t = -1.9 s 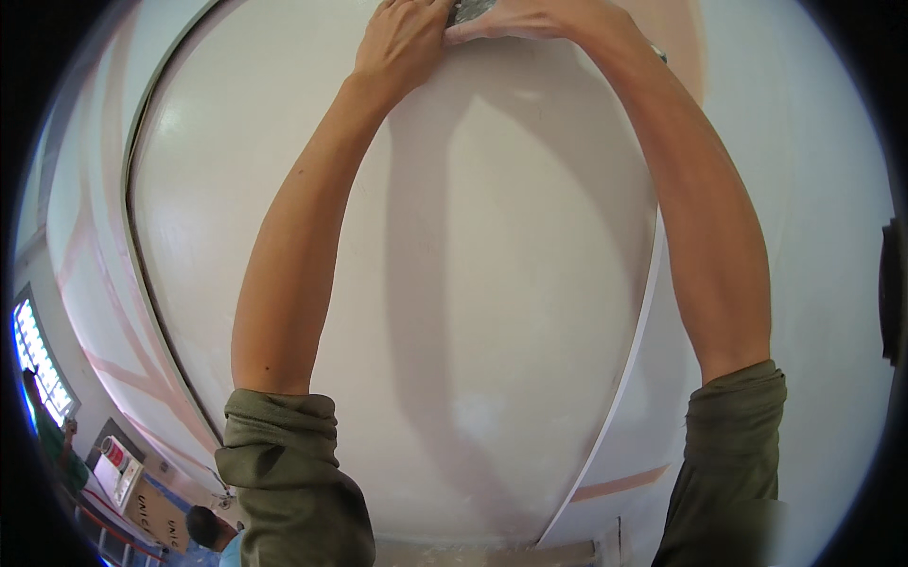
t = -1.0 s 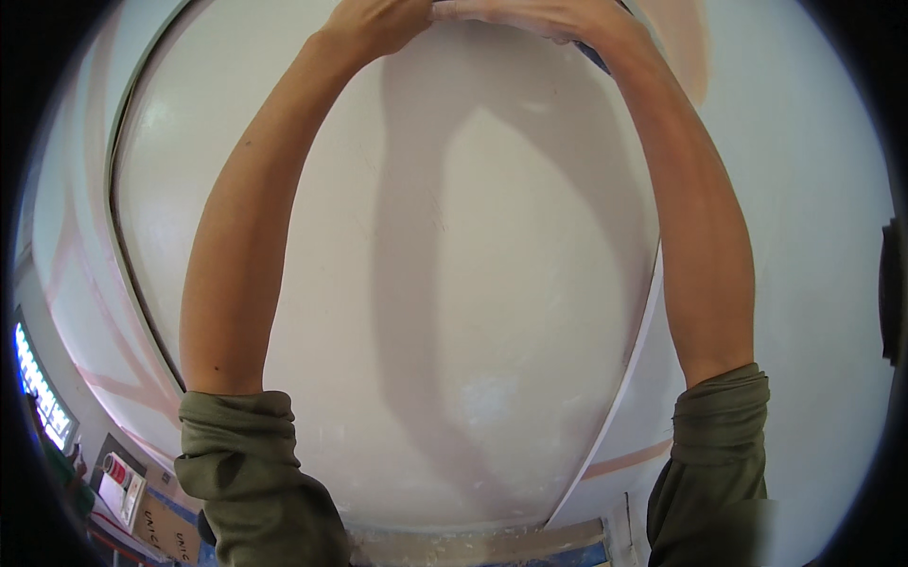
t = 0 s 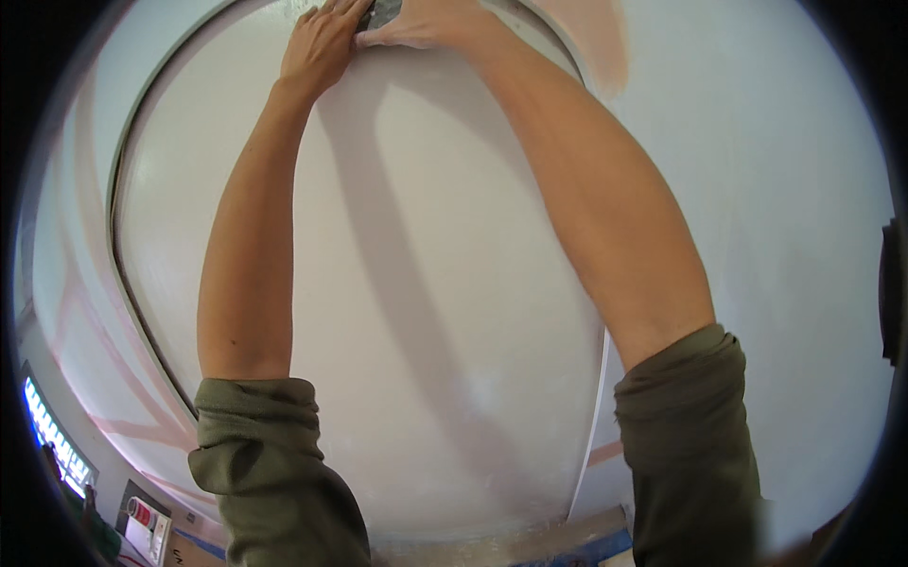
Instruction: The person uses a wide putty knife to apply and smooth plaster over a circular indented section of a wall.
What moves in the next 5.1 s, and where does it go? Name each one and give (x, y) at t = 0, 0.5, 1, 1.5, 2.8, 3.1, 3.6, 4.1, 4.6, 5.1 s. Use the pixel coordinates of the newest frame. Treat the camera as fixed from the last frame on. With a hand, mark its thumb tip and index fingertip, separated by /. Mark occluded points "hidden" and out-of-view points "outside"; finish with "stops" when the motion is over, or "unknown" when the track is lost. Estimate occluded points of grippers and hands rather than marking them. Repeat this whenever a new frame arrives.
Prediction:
wide metal putty knife with blue handle: (383, 13) (454, 69) (449, 62) (441, 56) (427, 38) (419, 32) (406, 23) (412, 21) (408, 9) outside
left hand: (361, 26)/outside outside outside outside (386, 59)/(389, 17) (385, 32)/outside (366, 43)/(373, 10) (368, 59)/(372, 21) (364, 45)/(369, 8) (370, 18)/outside
right hand: (358, 43)/outside (440, 117)/(478, 32) (434, 110)/(467, 26) (428, 105)/(458, 23) (420, 62)/(452, 3) (419, 35)/outside (400, 43)/outside (402, 54)/outside (394, 40)/outside (393, 20)/outside

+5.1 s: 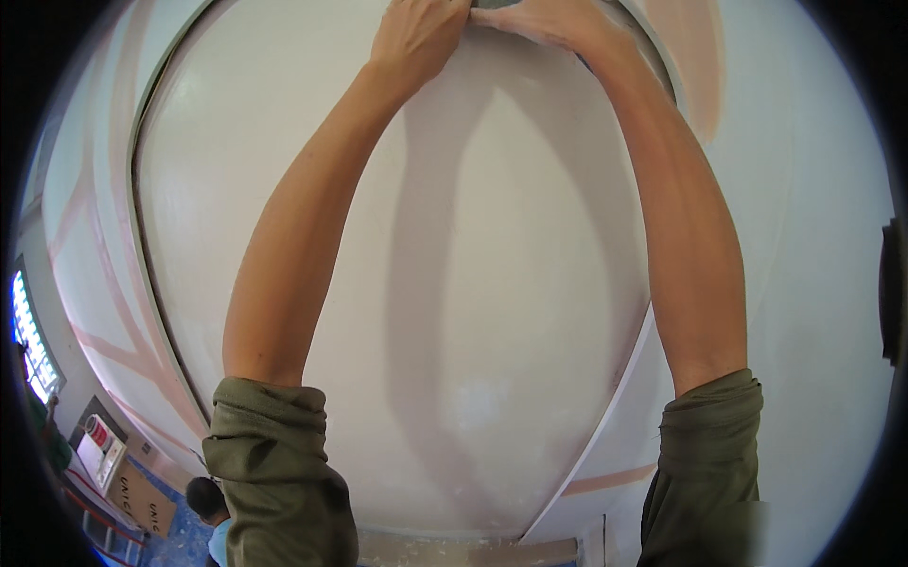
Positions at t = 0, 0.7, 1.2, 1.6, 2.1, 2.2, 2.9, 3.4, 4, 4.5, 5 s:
wide metal putty knife with blue handle: (494, 4) hidden hidden (497, 41) (504, 34) (505, 35) (507, 42) (508, 35) (487, 31) (484, 41) (496, 30)
left hand: (438, 12)/outside outside outside (399, 49)/outside (452, 60)/(475, 13) (452, 55)/(470, 10) (459, 55)/(468, 13) (456, 50)/(468, 8) (437, 47)/(451, 4) (436, 53)/(453, 9) (435, 63)/(462, 8)
right hand: (462, 21)/outside (493, 6)/outside outside (470, 79)/(526, 13) (482, 73)/outside (482, 70)/outside (489, 64)/outside (484, 61)/(530, 5) (464, 58)/(510, 2) (471, 64)/(515, 11) (477, 65)/(521, 9)

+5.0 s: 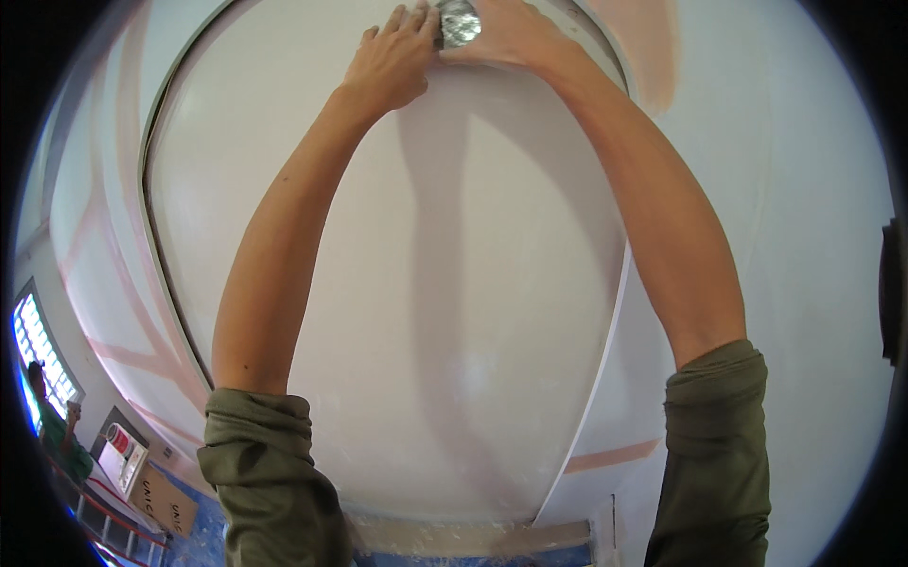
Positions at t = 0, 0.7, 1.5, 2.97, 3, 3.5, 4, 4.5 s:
wide metal putty knife with blue handle: (458, 24) (493, 58) (494, 65) (537, 37) (537, 37) (521, 15) (526, 26) (493, 28)
left hand: (405, 62)/(425, 8) (431, 13)/outside (434, 74)/(485, 40) (485, 46)/(519, 17) (486, 47)/(520, 16) (499, 14)/outside (497, 26)/outside (478, 22)/outside
right hand: (441, 60)/(482, 1) (470, 104)/(521, 24) (458, 93)/(534, 38) (497, 54)/(561, 17) (500, 54)/(563, 18) (504, 26)/(546, 13) (500, 38)/(552, 16) (485, 35)/(534, 21)

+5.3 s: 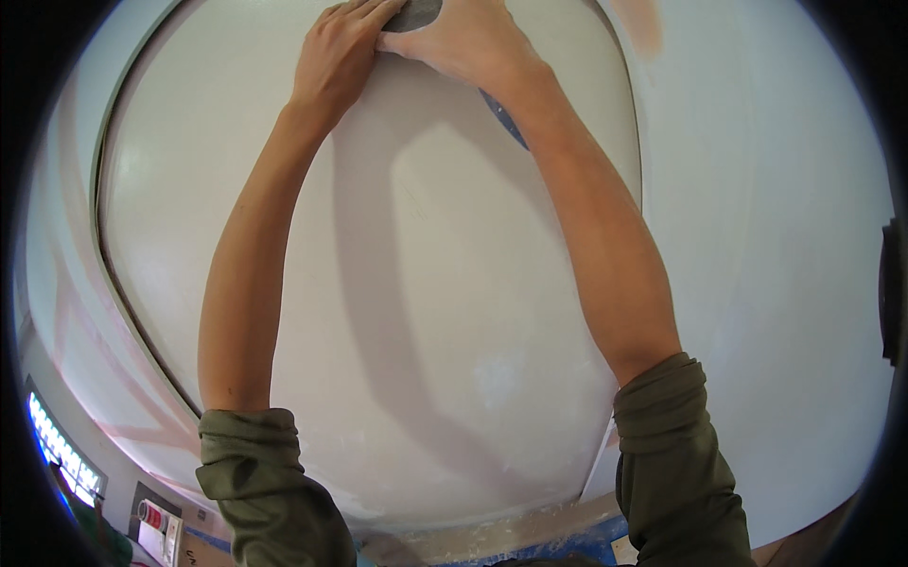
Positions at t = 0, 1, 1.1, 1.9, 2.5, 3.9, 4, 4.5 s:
wide metal putty knife with blue handle: (417, 13) (390, 9) (401, 1) outside outside (485, 74) (488, 79) (502, 82)
left hand: (388, 22)/outside (369, 6)/outside (375, 2)/outside (378, 2)/outside outside outside outside outside
right hand: (381, 33)/outside (374, 18)/outside (383, 15)/outside (392, 11)/outside outside (463, 121)/(521, 39) (464, 129)/(520, 41) (478, 134)/(531, 45)

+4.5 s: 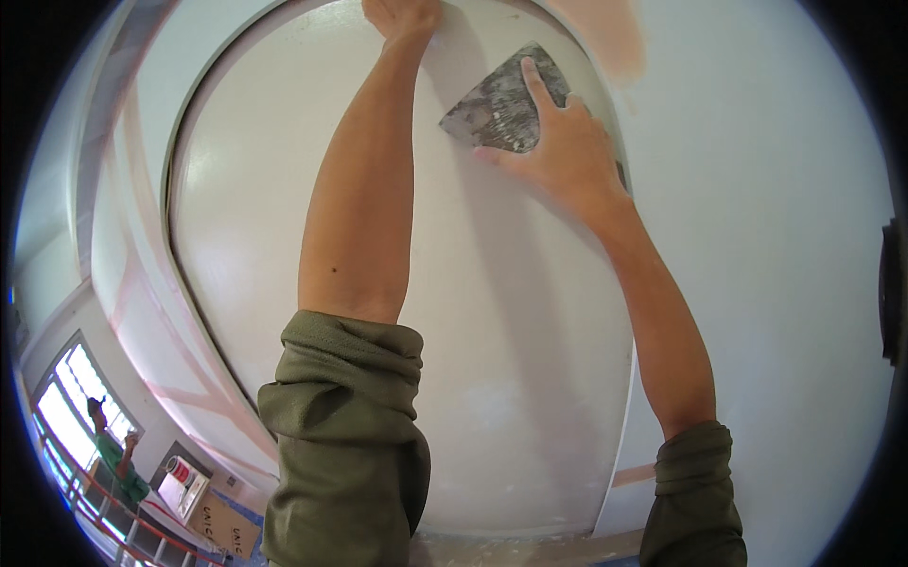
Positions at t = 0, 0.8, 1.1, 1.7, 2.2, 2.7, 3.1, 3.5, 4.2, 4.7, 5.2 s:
wide metal putty knife with blue handle: (508, 108) (500, 110) (496, 109) (484, 108) (483, 108) (486, 110) (481, 109) (490, 115) (483, 112) (471, 111) (474, 113)
left hand: outside outside/(404, 1) outside/(392, 3) outside/(383, 5) outside/(388, 9) (406, 17)/(402, 18) (402, 15)/(398, 18) (410, 35)/(408, 28) (413, 33)/(404, 39) (386, 46)/(395, 36) (375, 59)/(396, 37)
right hand: (486, 159)/(536, 67) (475, 159)/(524, 75) (473, 160)/(519, 75) (459, 160)/(508, 72) (469, 152)/(527, 72) (472, 150)/(525, 78) (468, 150)/(525, 70) (474, 154)/(526, 77) (470, 151)/(516, 75) (450, 158)/(497, 68) (460, 158)/(509, 77)

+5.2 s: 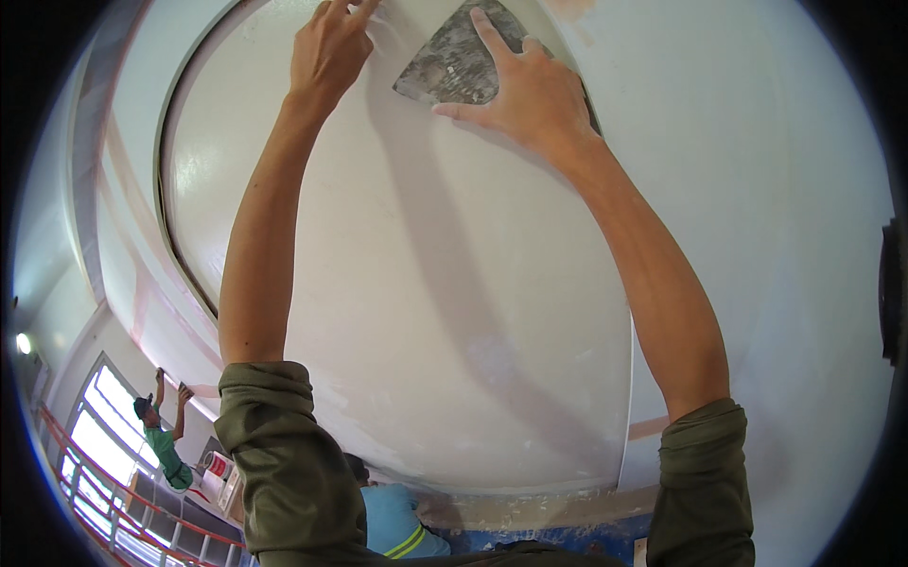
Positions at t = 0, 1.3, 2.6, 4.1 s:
wide metal putty knife with blue handle: (460, 65) (458, 54) (362, 8) (450, 91)
left hand: (346, 26)/(365, 0) outside (327, 30)/outside (328, 55)/(335, 26)
right hand: (450, 114)/(494, 24) (438, 109)/(479, 12) (329, 41)/outside (423, 135)/(488, 47)

